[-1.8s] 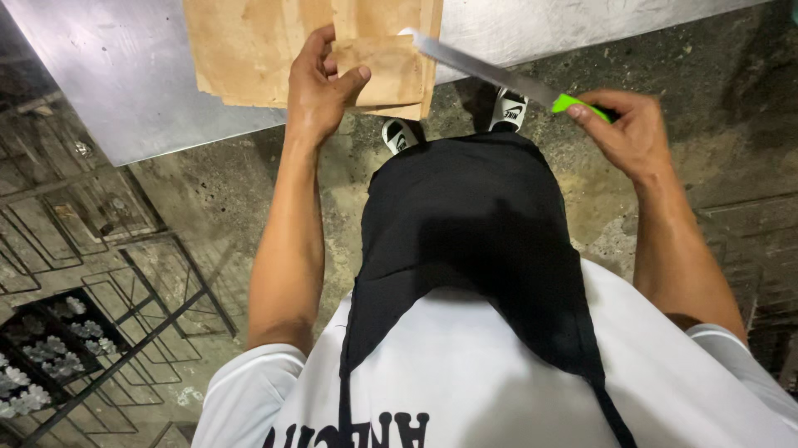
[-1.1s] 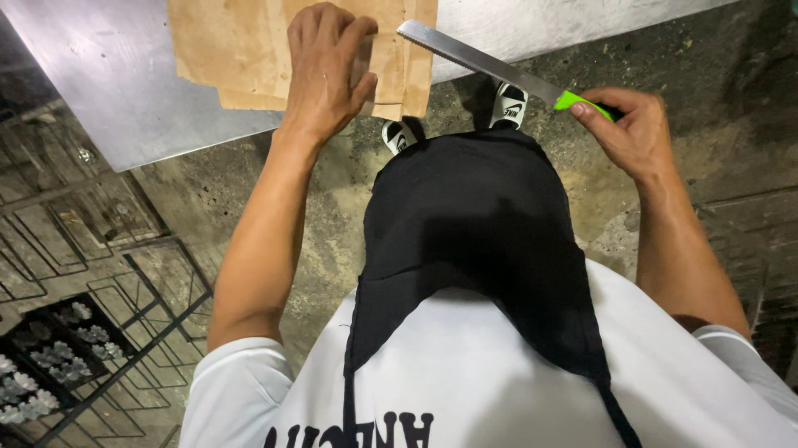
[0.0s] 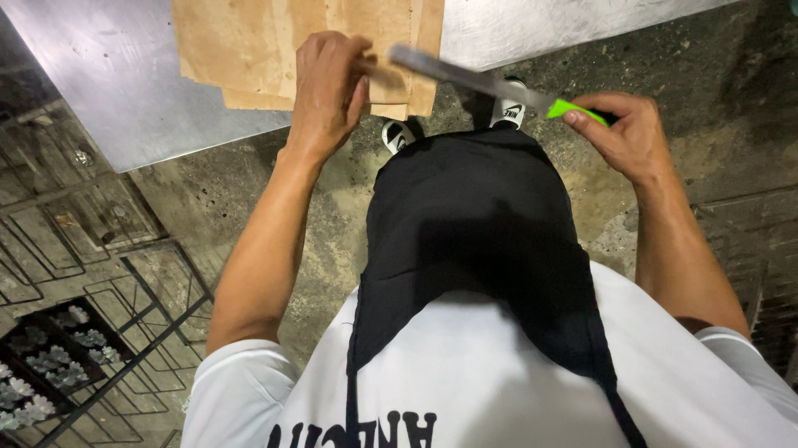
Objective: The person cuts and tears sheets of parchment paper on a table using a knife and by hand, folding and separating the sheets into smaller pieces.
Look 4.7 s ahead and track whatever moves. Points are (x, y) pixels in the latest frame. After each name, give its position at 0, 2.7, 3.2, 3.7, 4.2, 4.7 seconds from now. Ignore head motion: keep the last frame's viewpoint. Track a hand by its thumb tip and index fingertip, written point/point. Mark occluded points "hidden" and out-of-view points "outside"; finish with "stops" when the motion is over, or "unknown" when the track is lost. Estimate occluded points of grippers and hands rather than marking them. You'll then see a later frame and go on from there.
long knife with green handle: (505, 90) (504, 186) (591, 78) (487, 8) (572, 93) (572, 93)
right hand: (569, 120)/(573, 108) (529, 165)/(549, 165) (587, 117)/(603, 109) (547, 38)/(574, 1) outside (425, 82)/(414, 30)

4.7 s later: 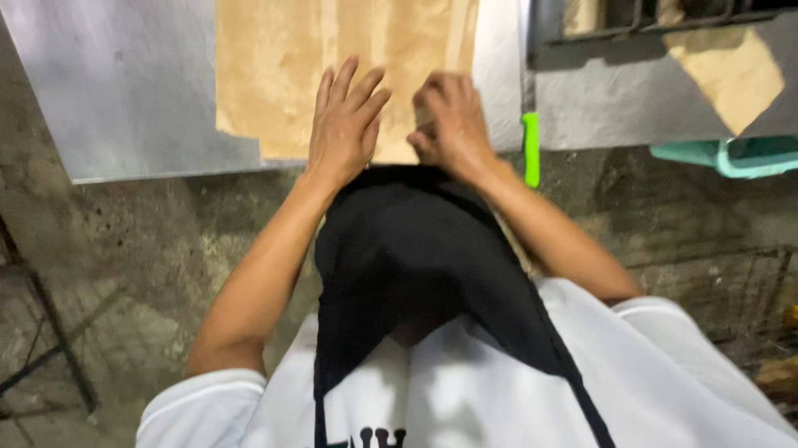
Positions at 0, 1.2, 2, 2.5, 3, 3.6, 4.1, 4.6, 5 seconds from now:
small square parchment pieces: (394, 131) (164, 65) (68, 144) stops
long brown parchment strips: (424, 44) (424, 44) (412, 125) (608, 161) (622, 160) (660, 149) (686, 69) hidden hidden
left hand: (380, 117)/(390, 92) (150, 74)/(144, 79) (295, 130)/(228, 73) (531, 148)/(526, 128) (580, 134)/(557, 108) (558, 120)/(537, 124) (473, 193)/(467, 178) (180, 199)/(140, 181) (181, 181)/(148, 155)
right hand: (413, 143)/(419, 101) (457, 47)/(468, 14) (430, 83)/(429, 62) (658, 161)/(667, 150) (662, 165)/(680, 153) (720, 142)/(730, 134) (745, 76)/(758, 73) (534, 167)/(542, 158) (425, 200)/(426, 189)

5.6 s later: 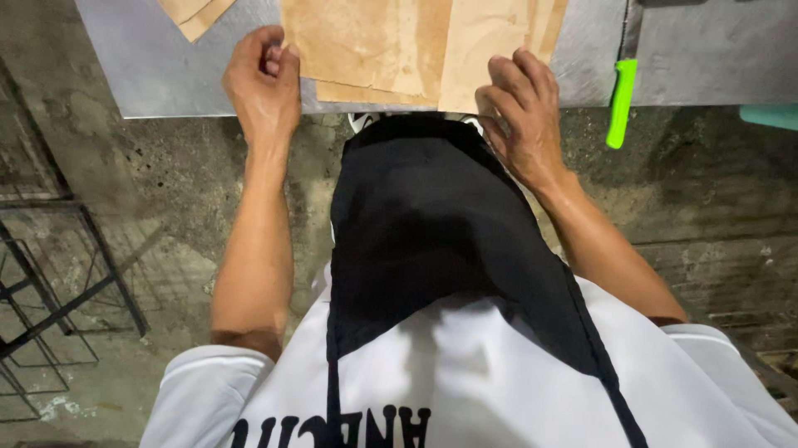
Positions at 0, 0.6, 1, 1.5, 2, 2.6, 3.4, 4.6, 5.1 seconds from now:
stack of large parchment sheets: (411, 31) (411, 31) (411, 31) (411, 31) (411, 31) outside outside outside outside
pale rectangular parchment strip: (484, 44) (490, 22) (394, 11) (289, 11) outside outside (251, 1) outside outside
left hand: (290, 50)/(279, 33) (363, 81)/(372, 83) (353, 58)/(332, 25) (267, 23)/outside (279, 32)/(272, 13) (224, 33)/(224, 13) (243, 24)/(241, 8) (297, 36)/(292, 39) (311, 57)/(308, 60)
right hand: (478, 116)/(484, 91) (501, 86)/(498, 89) (522, 109)/(524, 110) (546, 87)/(551, 67) (540, 71)/(563, 56) (524, 80)/(553, 61) (541, 57)/(548, 37) (550, 75)/(563, 59) (546, 90)/(560, 70)

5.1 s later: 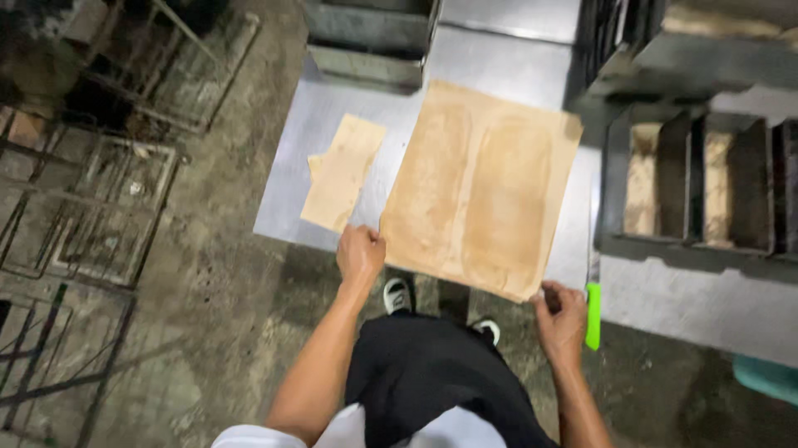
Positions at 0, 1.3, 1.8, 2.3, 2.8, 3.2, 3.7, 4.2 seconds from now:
stack of large parchment sheets: (480, 189) (473, 222) (475, 226) stops
left hand: (377, 238)/(374, 240) (388, 222)/(388, 215) (395, 219)/(389, 212) (388, 225)/(386, 217) (399, 230)/(392, 233) (393, 235)/(386, 232) (387, 231)/(387, 230) (384, 226)/(384, 224)
right hand: (536, 297)/(546, 286) (559, 259)/(544, 276) (537, 261)/(538, 271) (536, 256)/(539, 264) (534, 252)/(536, 261) (537, 251)/(537, 260) (548, 249)/(542, 265) (545, 264)/(544, 273)

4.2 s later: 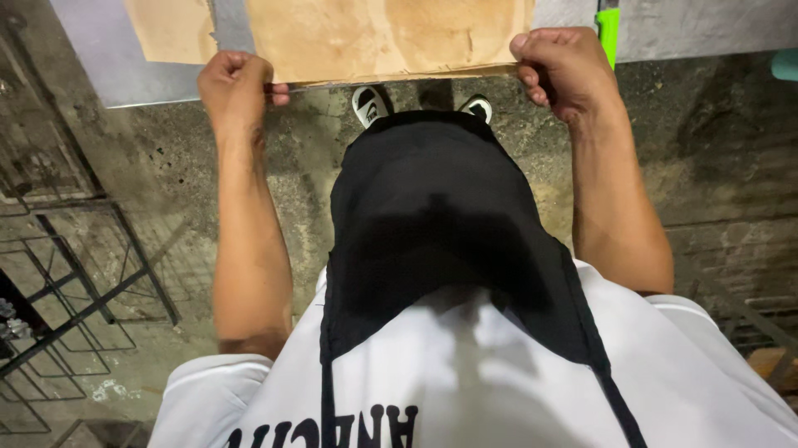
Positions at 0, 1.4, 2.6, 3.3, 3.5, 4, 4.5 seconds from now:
stack of large parchment sheets: (389, 22) (392, 23) (403, 29) (412, 19) stops
left hand: (262, 66)/(261, 63) (264, 59)/(257, 52) (278, 64)/(267, 62) (317, 104)/(263, 51) (322, 100)/(254, 55) stops
right hand: (517, 40)/(518, 55) (529, 36)/(533, 42) (530, 47)/(539, 48) (409, 94)/(410, 49) (369, 103)/(352, 57) (379, 97)/(359, 70) (380, 96)/(361, 76)

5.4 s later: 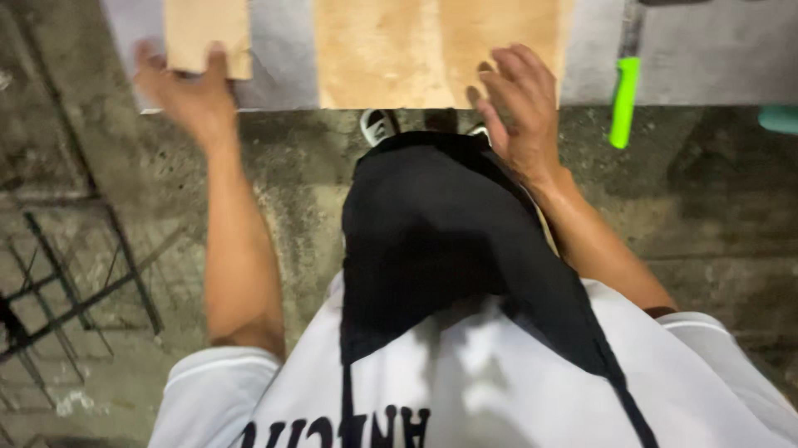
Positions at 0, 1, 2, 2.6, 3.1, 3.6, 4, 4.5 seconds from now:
pale rectangular parchment strip: (207, 31) outside (530, 53) (518, 55) (516, 53) (509, 56) (509, 57) (363, 5)
left hand: (215, 49)/(143, 40) (196, 6)/(179, 17) (446, 44)/(445, 31) (441, 48)/(439, 36) (439, 51)/(437, 37) (442, 52)/(438, 37) (441, 50)/(438, 31) (303, 21)/outside
right hand: (475, 102)/(482, 80) (609, 69)/(625, 43) (604, 65)/(607, 44) (592, 65)/(600, 43) (594, 61)/(605, 27) (601, 62)/(608, 31) (603, 61)/(607, 32) (616, 60)/(624, 27)

